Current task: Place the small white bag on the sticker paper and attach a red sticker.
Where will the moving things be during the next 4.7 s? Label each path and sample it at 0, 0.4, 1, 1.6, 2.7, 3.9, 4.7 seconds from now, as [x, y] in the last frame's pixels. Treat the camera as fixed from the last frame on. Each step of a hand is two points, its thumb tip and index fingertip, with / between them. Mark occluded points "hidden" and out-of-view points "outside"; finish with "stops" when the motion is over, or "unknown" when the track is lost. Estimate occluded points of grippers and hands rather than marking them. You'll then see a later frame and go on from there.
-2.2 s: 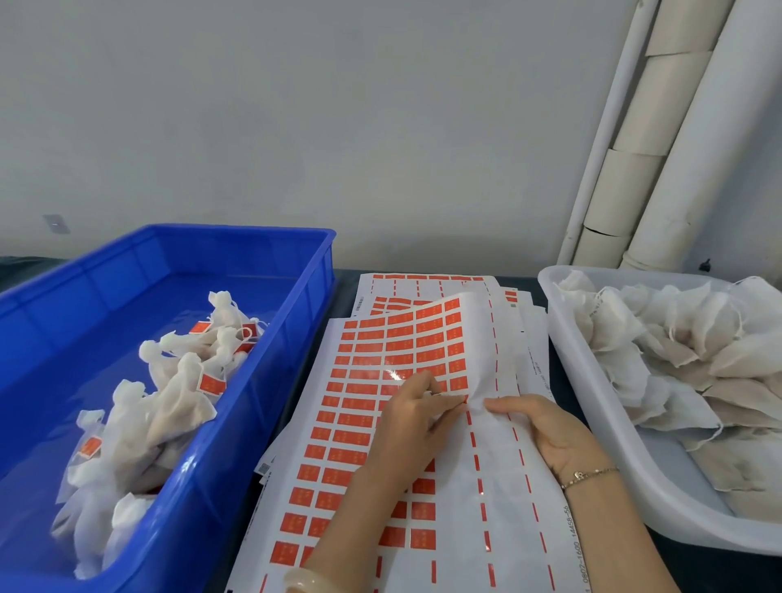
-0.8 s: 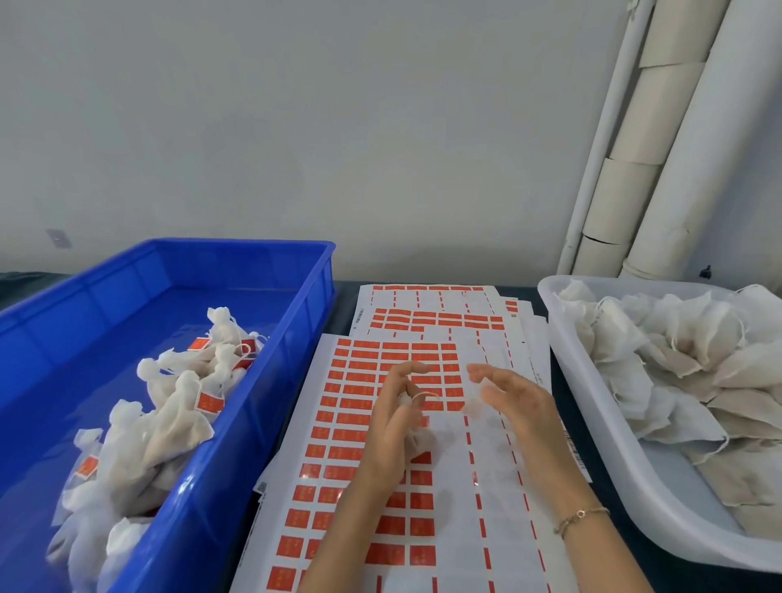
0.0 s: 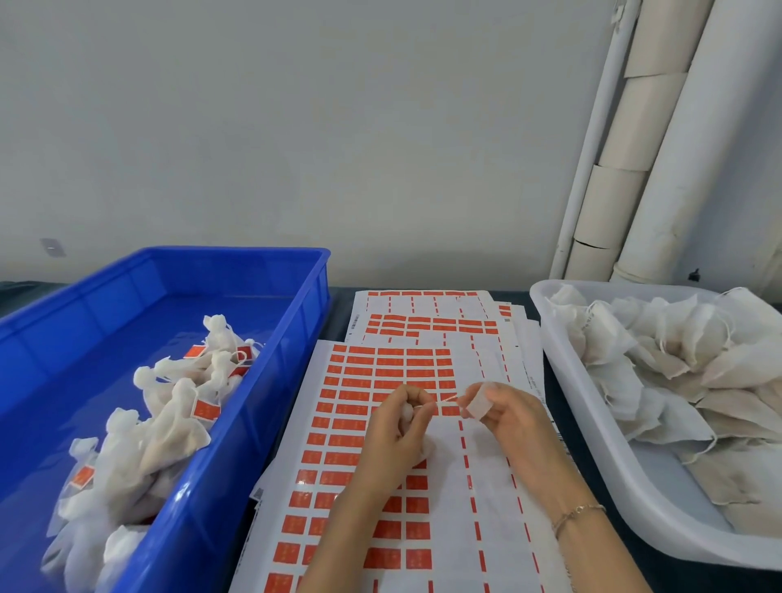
small white bag: [412, 430] [430, 443] [419, 439] [416, 439] [413, 445] stops
red sticker: [480, 402] [471, 404] [463, 421] [456, 419] [450, 412] [438, 408] [443, 411]
left hand: [434, 401]/[437, 401] [462, 426]/[467, 426] [453, 416]/[456, 415] [450, 414]/[454, 416] [444, 405]/[450, 408] [430, 398]/[435, 405] [438, 403]/[443, 402]
right hand: [475, 385]/[460, 392] [478, 390]/[482, 386] [459, 405]/[462, 402] [453, 407]/[456, 390] [453, 406]/[452, 397] [444, 412]/[445, 407] [446, 408]/[447, 400]

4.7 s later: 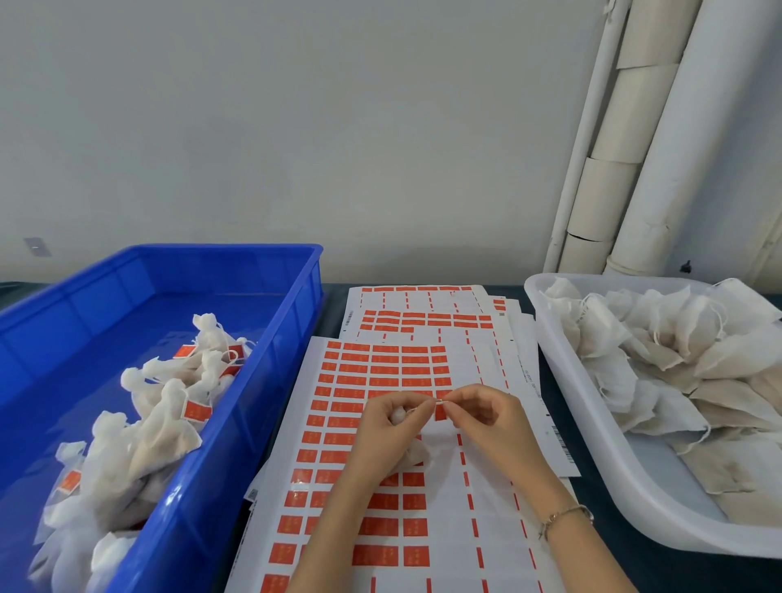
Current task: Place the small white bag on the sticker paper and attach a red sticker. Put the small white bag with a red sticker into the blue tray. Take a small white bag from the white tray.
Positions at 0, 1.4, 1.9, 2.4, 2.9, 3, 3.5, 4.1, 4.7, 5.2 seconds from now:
small white bag: [409, 446] [336, 412] [66, 384] [121, 405] [134, 394] stops
small white bag: hidden hidden hidden hidden hidden hidden outside [771, 490] [672, 356] [440, 448]
red sticker: [439, 407] [359, 449] [129, 397] [160, 406] [147, 408] stops
left hand: [434, 399]/[439, 398] [344, 393]/[345, 365] [83, 363]/[80, 383] [104, 373]/[105, 381] [367, 316]/[382, 312] [460, 321]/[471, 317] outside [757, 467]/[748, 442] [690, 322]/[661, 315] [455, 407]/[442, 405]
right hand: [442, 404]/[443, 396] [332, 424]/[329, 402] [58, 354]/[105, 369] [154, 369]/[144, 372] [357, 368]/[344, 363] [452, 375]/[437, 376] outside outside [702, 314]/[699, 301] [450, 397]/[447, 385]

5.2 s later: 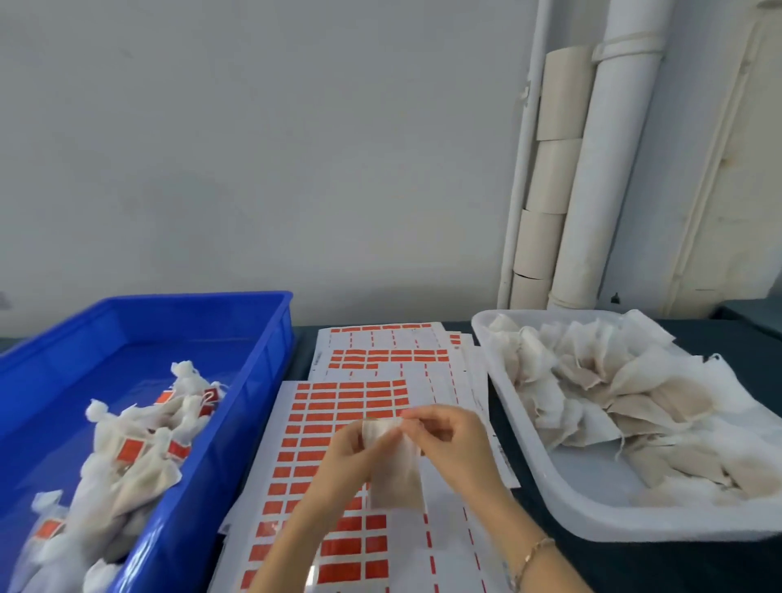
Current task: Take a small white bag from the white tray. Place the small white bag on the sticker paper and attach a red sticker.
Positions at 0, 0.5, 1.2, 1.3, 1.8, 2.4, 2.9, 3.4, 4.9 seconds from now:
small white bag: [393, 467] [382, 472] [380, 480] [381, 480] [383, 482] [395, 484] [401, 476] [370, 442] [377, 439]
left hand: [404, 430]/[396, 430] [387, 433]/[387, 430] [397, 439]/[399, 436] [398, 441]/[402, 439] [394, 441]/[397, 443] [411, 444]/[419, 452] [416, 456]/[419, 470] [388, 431]/[390, 423] [364, 425]/[368, 415]
right hand: [401, 422]/[398, 412] [393, 439]/[395, 426] [398, 445]/[397, 433] [399, 446]/[396, 434] [416, 428]/[418, 419] [446, 413]/[448, 405] [457, 410]/[459, 404] [427, 426]/[431, 417] [398, 429]/[394, 418]

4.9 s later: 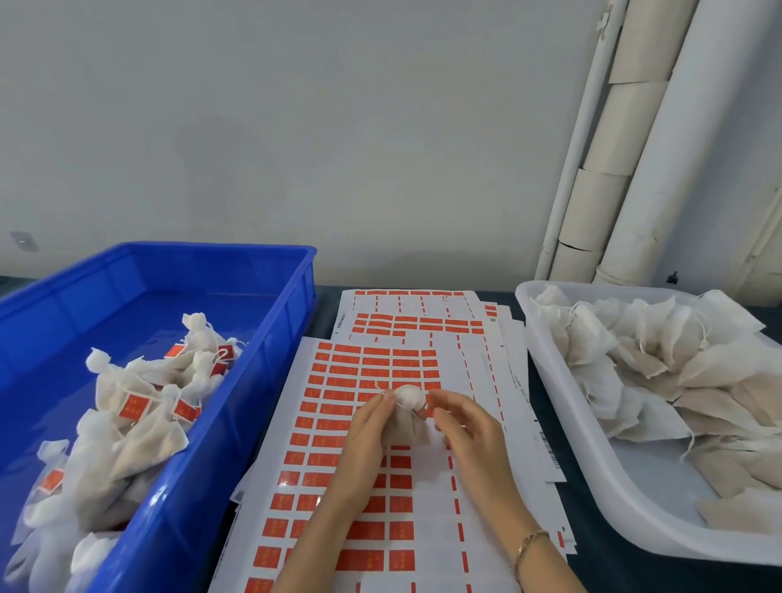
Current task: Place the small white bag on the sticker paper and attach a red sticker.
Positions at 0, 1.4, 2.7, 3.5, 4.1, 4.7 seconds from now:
small white bag: [407, 416] [414, 430] [411, 444] [407, 431] [410, 449] [404, 451]
left hand: [394, 399]/[397, 387] [413, 402]/[427, 404] [416, 411]/[423, 410] [402, 397]/[400, 395] [432, 414]/[433, 406] [424, 409]/[425, 412]
right hand: [431, 407]/[428, 394] [427, 425]/[428, 410] [423, 430]/[426, 411] [435, 407]/[438, 405] [433, 409]/[433, 406] [446, 402]/[452, 398]

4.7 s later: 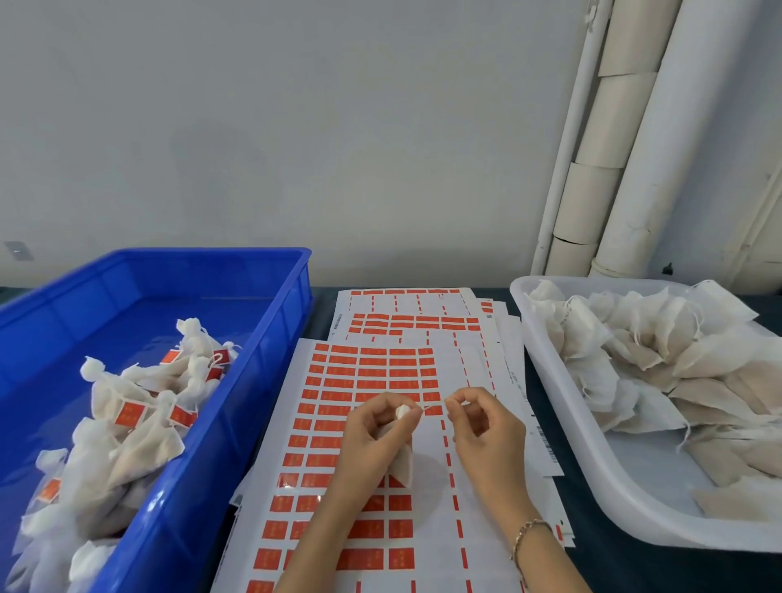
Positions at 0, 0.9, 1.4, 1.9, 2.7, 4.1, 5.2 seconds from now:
sheet of red stickers: [386, 465] [383, 440] [389, 441] [391, 455] [388, 458] stops
small white bag: [401, 450] [403, 451] [398, 408] [402, 408] [405, 412] [375, 405] [388, 417]
red sticker: hidden [432, 405] [432, 405] [436, 408] [435, 408] [412, 395] [436, 390]
left hand: [420, 407]/[421, 410] [396, 414]/[422, 414] [448, 408]/[440, 382] [440, 411]/[439, 387] [440, 413]/[440, 394] [411, 385]/[405, 383] [390, 379]/[399, 358]
right hand: [442, 400]/[448, 396] [433, 399]/[454, 386] [460, 401]/[456, 393] [466, 404]/[457, 394] [468, 407]/[460, 392] [469, 398]/[475, 384] [438, 378]/[439, 367]

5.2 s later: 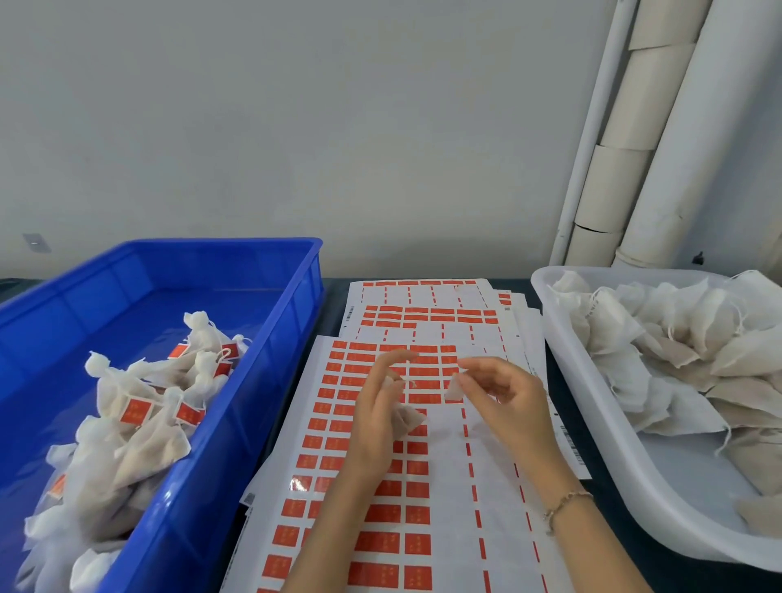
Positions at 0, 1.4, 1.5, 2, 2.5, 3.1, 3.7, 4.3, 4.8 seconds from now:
small white bag: [403, 416] [415, 422] [415, 423] [411, 420] [409, 420] [405, 416] [410, 431] [407, 429] [403, 440]
red sticker: [455, 388] [458, 391] [456, 396] [451, 405] [449, 401] [441, 392] [444, 394] [441, 397] [433, 395]
left hand: [405, 376]/[415, 354] [452, 405]/[451, 405] [450, 404]/[452, 403] [441, 396]/[441, 396] [440, 395]/[442, 395] [432, 390]/[433, 395] [434, 389]/[443, 394] [436, 392]/[441, 397] [422, 384]/[423, 402]
right hand: [456, 375]/[457, 363] [461, 376]/[465, 369] [457, 379]/[460, 374] [452, 384]/[454, 378] [450, 387]/[452, 379] [466, 359]/[458, 347] [447, 393]/[450, 379] [446, 389]/[446, 380] [442, 396]/[436, 386]

